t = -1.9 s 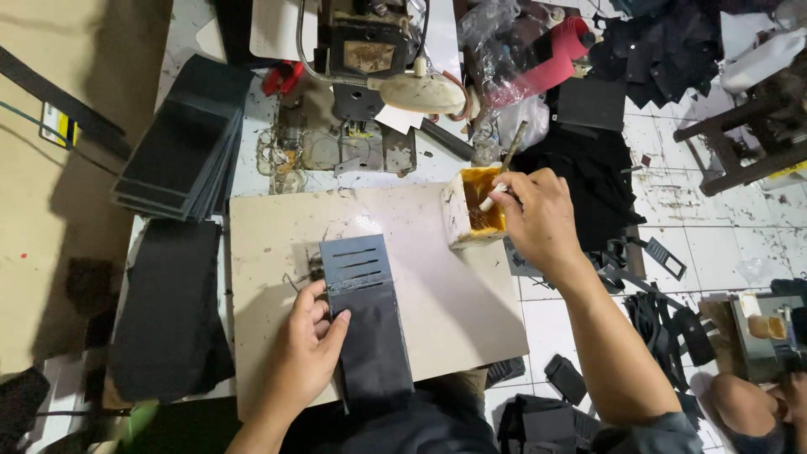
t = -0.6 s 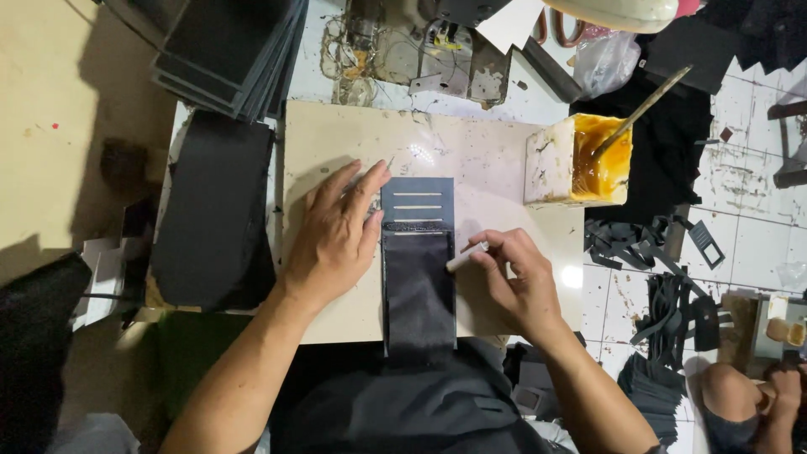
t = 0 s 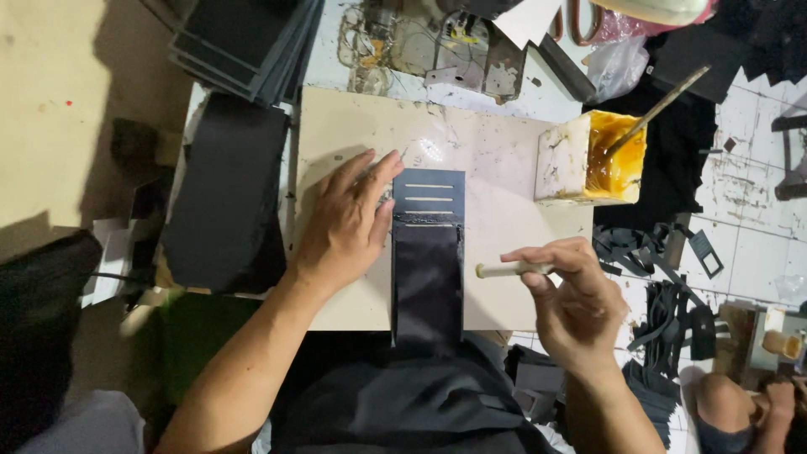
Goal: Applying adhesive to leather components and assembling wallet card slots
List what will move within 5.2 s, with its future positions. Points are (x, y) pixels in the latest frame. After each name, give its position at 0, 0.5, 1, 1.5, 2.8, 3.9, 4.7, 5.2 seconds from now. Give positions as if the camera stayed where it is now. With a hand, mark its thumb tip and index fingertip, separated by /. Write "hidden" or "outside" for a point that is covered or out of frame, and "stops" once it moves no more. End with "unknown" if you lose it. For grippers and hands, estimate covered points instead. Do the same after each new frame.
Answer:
white glue applicator stick: (511, 269) (418, 227) (416, 275) (540, 236) (492, 133) stops
left hand: (391, 202)/(401, 151) (390, 206)/(400, 155) (393, 204)/(399, 152) (389, 205)/(394, 154) (417, 357)/(425, 340) (404, 244)/(386, 258) (392, 238)/(384, 235) (419, 276)/(400, 232)
right hand: (519, 268)/(518, 256) (422, 229)/(420, 218) (417, 275)/(414, 266) (548, 255)/(563, 241) (522, 211)/(520, 191) (456, 239)/(482, 206) (456, 234)/(494, 189) (442, 228)/(484, 180)

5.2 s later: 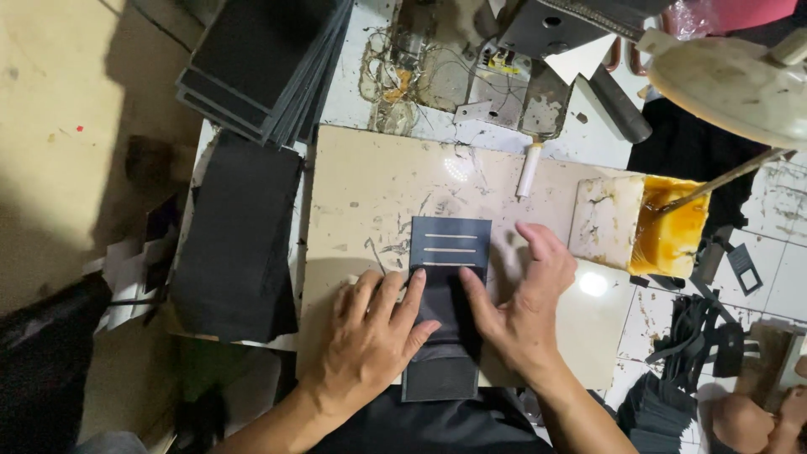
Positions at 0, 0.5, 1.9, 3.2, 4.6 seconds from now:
dark slotted leather wallet panel: (446, 308) (442, 315) (443, 308) (465, 339) (418, 310)
left hand: (436, 321)/(419, 272) (416, 307)/(413, 269) (489, 426)/(481, 348) (444, 349)/(441, 294) (422, 361)/(361, 269)
right hand: (465, 270)/(516, 223) (498, 266)/(546, 223) (475, 238)/(492, 182) (550, 296)/(569, 256) (544, 264)/(569, 211)

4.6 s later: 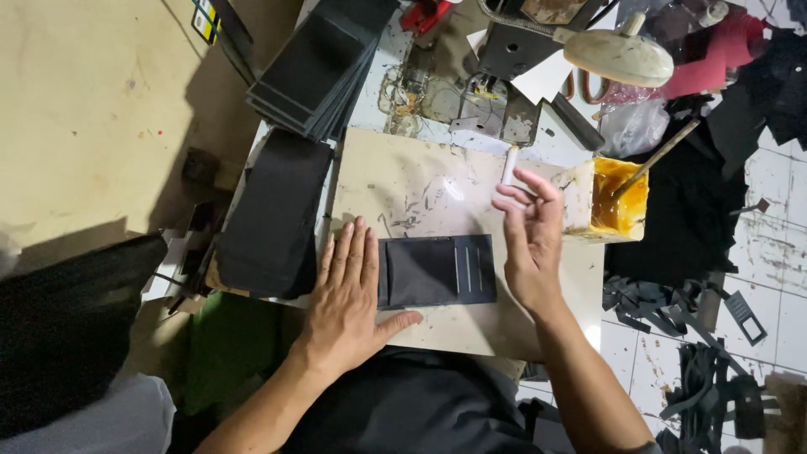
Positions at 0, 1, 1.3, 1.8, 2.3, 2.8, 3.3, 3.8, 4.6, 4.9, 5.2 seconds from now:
white glue applicator stick: (508, 168) (643, 204) (622, 197) (593, 191) (612, 207) (480, 231) (471, 230) (465, 289) (465, 289) (467, 271) (495, 289)
left hand: (423, 317)/(372, 233) (455, 317)/(438, 250) (451, 320)/(436, 256) (449, 318)/(435, 256) (448, 315)/(432, 258) (445, 304)/(431, 264) (441, 302)/(428, 262) (441, 294)/(432, 261) (441, 292)/(431, 259) (440, 286)/(435, 257) (441, 264)/(441, 229)
right hand: (511, 206)/(526, 168) (673, 200)/(673, 184) (641, 200)/(638, 180) (604, 194)/(605, 180) (628, 207)/(624, 189) (488, 236)/(482, 215) (478, 235)/(470, 216) (468, 281)/(459, 276) (469, 281)/(459, 277) (474, 267)/(463, 261) (501, 286)/(493, 280)

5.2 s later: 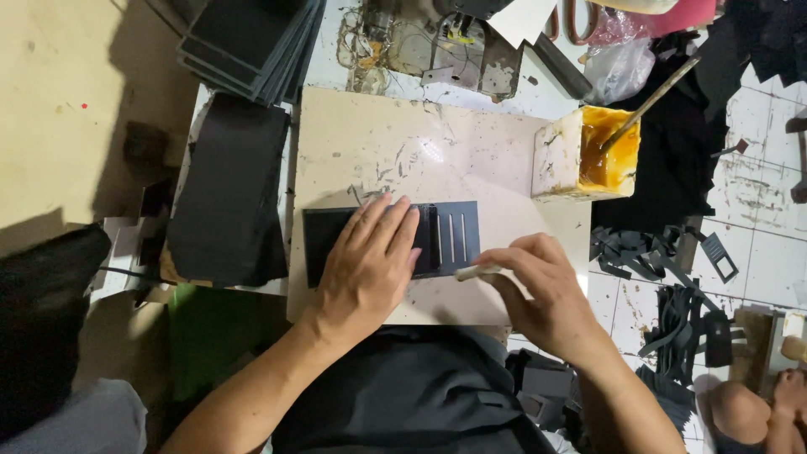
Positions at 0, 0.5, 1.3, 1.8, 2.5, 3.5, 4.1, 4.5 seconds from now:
dark slotted leather wallet panel: (392, 242) (399, 281) (420, 258) (431, 249) stops
white glue applicator stick: (479, 270) (627, 160) (595, 223) (479, 203) (479, 254) (421, 220) (472, 249) (501, 142)
left hand: (420, 247)/(418, 209) (405, 263)/(401, 251) (416, 233)/(390, 171) (433, 257)/(410, 176) (430, 258)/(411, 176) (398, 194)/(395, 138) (396, 190)/(398, 141) (395, 191)/(399, 144)
right hand: (486, 269)/(477, 264) (635, 170)/(636, 151) (611, 227)/(606, 205) (481, 203)/(480, 187) (483, 257)/(479, 236) (424, 218)/(421, 216) (476, 253)/(474, 241) (500, 181)/(493, 159)

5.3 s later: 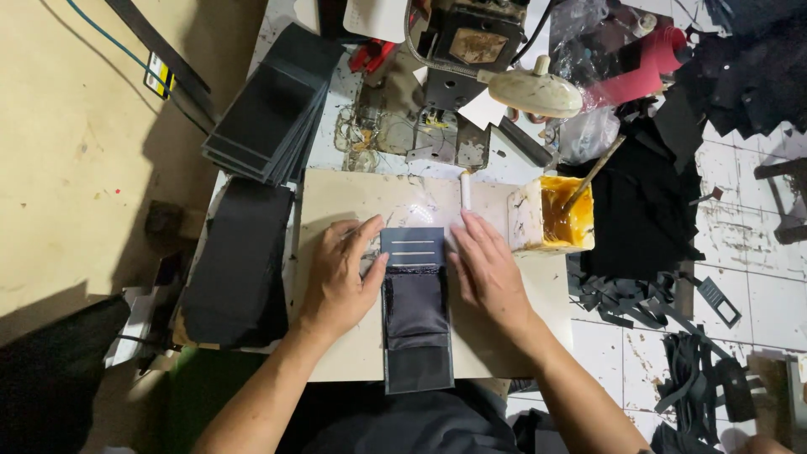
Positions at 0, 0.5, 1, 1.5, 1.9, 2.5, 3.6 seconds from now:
black lining fabric piece: (237, 262) (237, 262) (244, 255) (421, 345) (424, 351) (415, 322) (414, 315)
left hand: (386, 257)/(384, 216) (333, 268)/(335, 242) (270, 285)/(262, 271) (384, 371)/(345, 306) (402, 331)/(394, 345) (395, 294)/(378, 312) (388, 300)/(379, 289)
right hand: (453, 254)/(450, 227) (446, 289)/(442, 264) (430, 303)/(425, 276) (427, 349)/(429, 361) (456, 328)/(456, 339) (438, 287)/(447, 289) (444, 280)/(460, 246)

